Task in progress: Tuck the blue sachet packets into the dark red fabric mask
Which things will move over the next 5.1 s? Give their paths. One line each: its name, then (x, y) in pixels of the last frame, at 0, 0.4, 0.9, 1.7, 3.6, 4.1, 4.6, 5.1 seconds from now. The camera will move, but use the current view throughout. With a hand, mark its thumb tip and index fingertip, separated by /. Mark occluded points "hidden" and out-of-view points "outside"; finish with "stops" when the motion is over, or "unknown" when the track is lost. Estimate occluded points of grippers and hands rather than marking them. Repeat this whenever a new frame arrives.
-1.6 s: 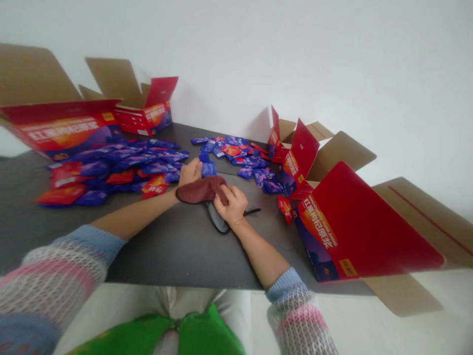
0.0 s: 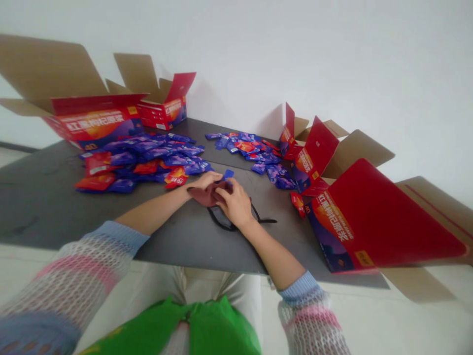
dark red fabric eye mask with black strap: (211, 195) (235, 186) (221, 189) (231, 190) (230, 189) (226, 195) (224, 202) (236, 189)
blue sachet packet: (226, 177) (219, 191) (229, 175) (232, 179) (233, 177) (232, 181) (228, 186) (227, 194)
left hand: (227, 170)/(229, 174) (223, 161)/(236, 181) (226, 172)/(223, 179) (226, 179)/(225, 187) (226, 188)/(225, 189) (227, 181)/(224, 187) (228, 179)/(221, 184) (228, 181)/(225, 186)
right hand: (218, 200)/(218, 188) (238, 188)/(239, 184) (224, 192)/(224, 187) (225, 197)/(225, 186) (219, 197)/(239, 182) (235, 195)/(228, 190) (233, 201)/(224, 193) (239, 189)/(237, 181)

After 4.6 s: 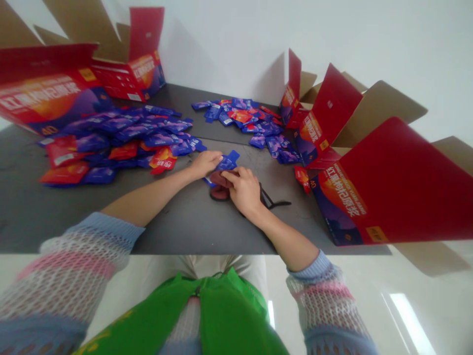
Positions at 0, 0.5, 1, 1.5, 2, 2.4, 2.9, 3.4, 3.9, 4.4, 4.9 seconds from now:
dark red fabric eye mask with black strap: (221, 184) (234, 169) (219, 180) (220, 180) (223, 175) (222, 179) (240, 164) (203, 195) (236, 164) (211, 187) (211, 176)
blue sachet packet: (225, 166) (224, 175) (225, 163) (225, 164) (217, 178) (220, 170) (221, 175) (224, 169) (222, 167) (220, 164) (224, 163)
right hand: (231, 182)/(221, 175) (237, 169)/(235, 159) (226, 179)/(219, 171) (225, 181)/(219, 172) (231, 174)/(225, 165) (227, 178)/(220, 171) (242, 166)/(240, 157) (212, 195)/(202, 187) (241, 168)/(237, 158) (214, 195)/(205, 186) (213, 186)/(214, 171)

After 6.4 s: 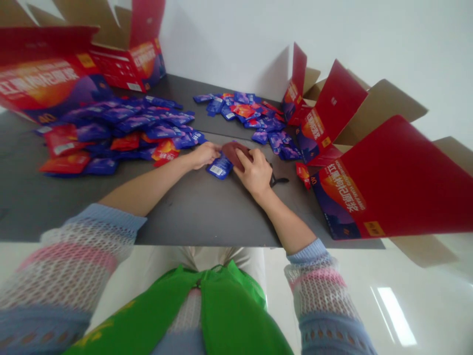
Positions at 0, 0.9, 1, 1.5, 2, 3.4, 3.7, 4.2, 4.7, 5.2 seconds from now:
dark red fabric eye mask with black strap: (236, 154) (213, 178) (210, 177) (226, 165) (245, 155) (248, 155) (247, 155) (245, 154) (215, 175) (229, 160)
blue sachet packet: (220, 166) (226, 159) (225, 158) (219, 170) (222, 168) (226, 160) (222, 166) (215, 152) (221, 159) (218, 164)
left hand: (225, 158)/(228, 156) (225, 159)/(225, 159) (224, 161)/(225, 160) (226, 160)/(224, 160) (225, 164)/(222, 162) (231, 173)/(224, 155) (227, 183)/(224, 157) (216, 164)/(215, 165) (219, 155)/(217, 158) (218, 152)/(228, 157)
right hand: (238, 164)/(237, 151) (220, 184)/(215, 172) (217, 186)/(211, 174) (228, 174)/(225, 162) (245, 161)/(246, 153) (249, 161)/(250, 152) (249, 161)/(251, 151) (246, 160)/(248, 150) (220, 184)/(214, 171) (230, 170)/(229, 157)

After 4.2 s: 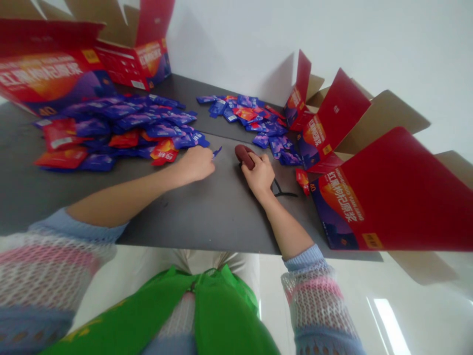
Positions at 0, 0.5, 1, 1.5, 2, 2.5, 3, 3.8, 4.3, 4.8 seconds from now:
dark red fabric eye mask with black strap: (245, 157) (214, 177) (228, 162) (239, 158) (214, 176) (219, 166) (226, 162) (235, 163) (217, 180) (242, 173)
blue sachet packet: (215, 154) (220, 160) (217, 166) (220, 165) (220, 160) (219, 165) (216, 168) (222, 165) (221, 159) (222, 165)
left hand: (215, 166)/(214, 166) (219, 157)/(216, 160) (218, 153)/(228, 160) (219, 146)/(230, 162) (216, 149)/(227, 157) (220, 161)/(229, 159) (214, 147)/(226, 156) (218, 158)/(227, 159) stops
right hand: (246, 163)/(248, 153) (218, 186)/(213, 172) (229, 172)/(229, 160) (238, 165)/(241, 157) (220, 184)/(215, 171) (224, 174)/(222, 162) (229, 173)/(227, 161) (237, 171)/(237, 162) (222, 181)/(218, 180) (247, 173)/(244, 172)

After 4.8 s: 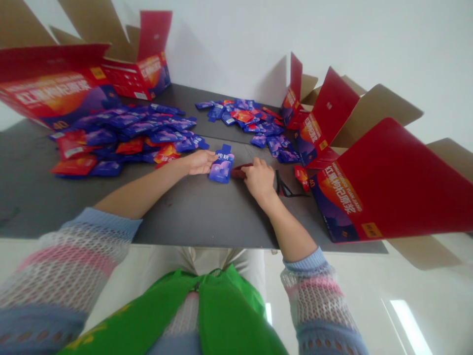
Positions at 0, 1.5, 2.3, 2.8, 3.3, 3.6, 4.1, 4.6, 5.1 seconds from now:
dark red fabric eye mask with black strap: (241, 173) (215, 172) (216, 186) (251, 169) (250, 168) (250, 167) (249, 167) (250, 166) (248, 160)
blue sachet packet: (222, 166) (217, 178) (218, 169) (211, 170) (169, 124) (140, 91) hidden hidden hidden
right hand: (246, 172)/(243, 171) (221, 176)/(215, 170) (221, 187)/(216, 187) (257, 172)/(253, 164) (255, 171)/(252, 164) (255, 171)/(251, 164) (254, 171)/(252, 165) (254, 169)/(251, 165) (249, 164)/(246, 164)

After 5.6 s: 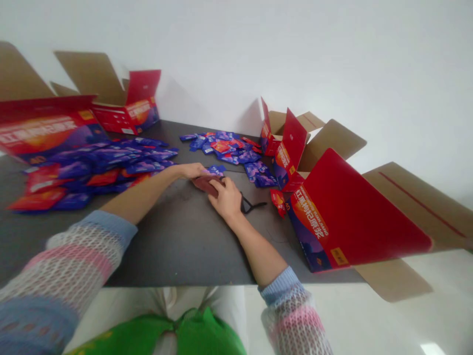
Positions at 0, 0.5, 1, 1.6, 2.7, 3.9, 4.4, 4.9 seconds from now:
dark red fabric eye mask with black strap: (207, 185) (206, 189) (209, 194) (220, 194) (222, 186) (203, 198) (221, 191) (203, 192)
blue sachet packet: (214, 172) (195, 204) (199, 193) (202, 187) (204, 192) (201, 187) (203, 190) (202, 198)
left hand: (211, 176)/(206, 179) (193, 208)/(204, 205) (200, 182)/(207, 188) (199, 190)/(205, 188) (199, 206)/(208, 196) (195, 190)/(206, 189) (203, 195)/(206, 193) (202, 197)/(206, 191)
right hand: (210, 193)/(210, 183) (208, 196)/(208, 186) (211, 199)/(207, 190) (222, 199)/(217, 191) (224, 190)/(224, 183) (207, 204)/(200, 195) (225, 195)/(222, 189) (206, 199)/(204, 188)

